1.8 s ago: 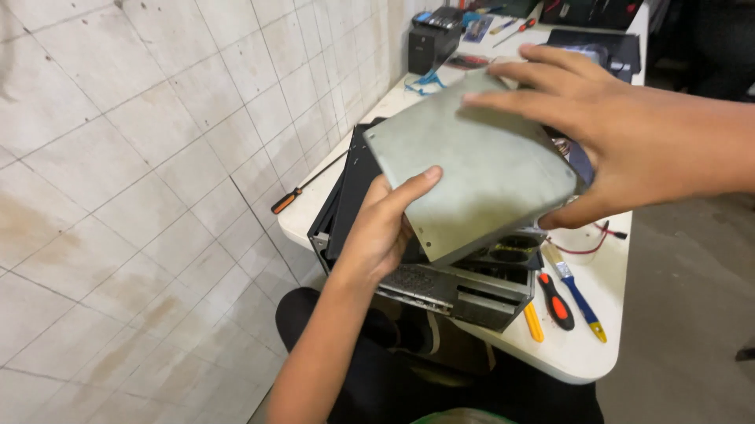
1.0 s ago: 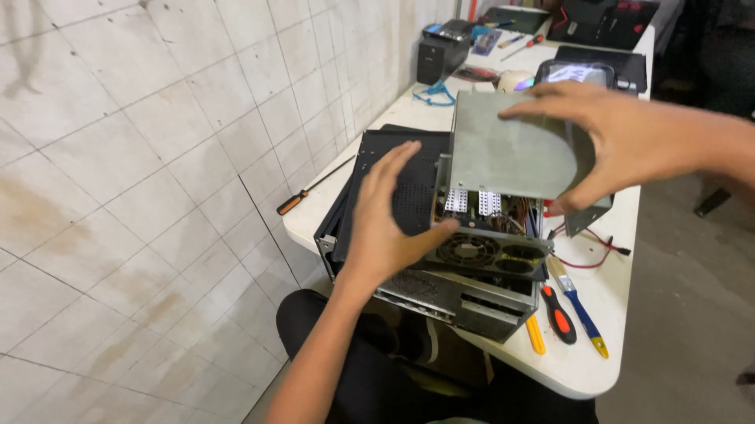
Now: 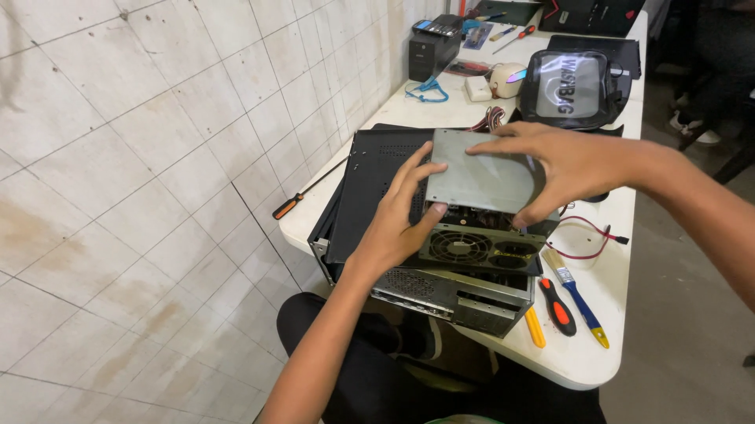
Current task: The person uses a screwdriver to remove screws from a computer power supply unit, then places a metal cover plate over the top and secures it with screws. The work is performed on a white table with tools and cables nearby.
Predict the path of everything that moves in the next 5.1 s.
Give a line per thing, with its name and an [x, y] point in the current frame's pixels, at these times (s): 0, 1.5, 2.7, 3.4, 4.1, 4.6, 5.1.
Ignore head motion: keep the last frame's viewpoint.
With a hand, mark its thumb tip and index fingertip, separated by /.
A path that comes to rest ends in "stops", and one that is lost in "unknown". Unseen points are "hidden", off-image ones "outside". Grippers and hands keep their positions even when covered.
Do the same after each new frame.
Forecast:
gray metal power supply cover: [486, 172] [481, 194] stops
left hand: [442, 209]/[445, 169] [457, 238]/[445, 195] [462, 247]/[457, 192] [343, 182]/[343, 176] [354, 167]/[349, 173] [344, 200]/[347, 204] [369, 193]/[375, 181]
right hand: [525, 227]/[478, 150] [499, 243]/[516, 174] [537, 253]/[579, 198] [604, 341]/[610, 337] [574, 335]/[581, 332] [577, 316]/[591, 314] [547, 325]/[572, 319]

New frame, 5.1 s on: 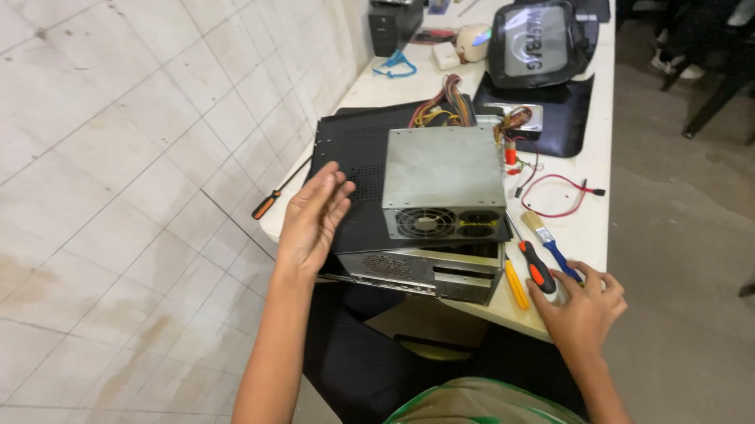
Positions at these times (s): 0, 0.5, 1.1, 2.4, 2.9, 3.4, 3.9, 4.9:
small silver screw: hidden [394, 190] [414, 177] hidden [388, 202] [393, 203] stops
left hand: [328, 180]/[335, 167] [387, 202]/[391, 186] [400, 191]/[408, 172] [395, 181]/[400, 182] [382, 206]/[386, 203] [384, 202]/[388, 205] [386, 203]/[392, 195] [392, 200]/[402, 200]

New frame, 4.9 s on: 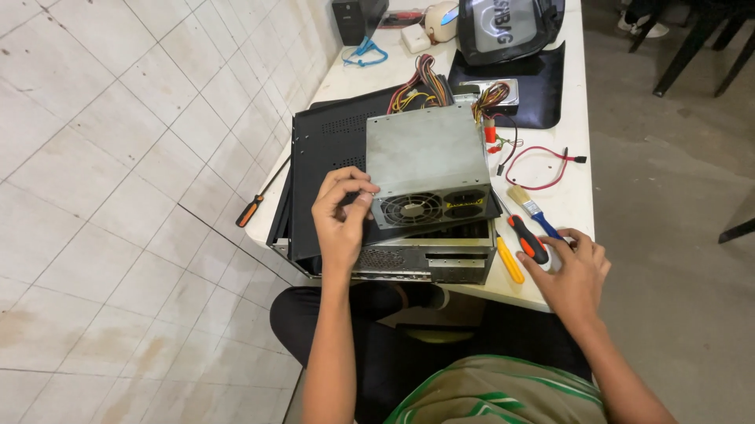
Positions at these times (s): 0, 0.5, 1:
screwdriver with thick red and black handle: [526, 238] [599, 208] [627, 60]
left hand: [367, 191]/[377, 190] [371, 199]/[373, 191] [373, 205]/[372, 194]
right hand: [521, 258]/[542, 241] [604, 222]/[617, 203] [676, 61]/[678, 39]

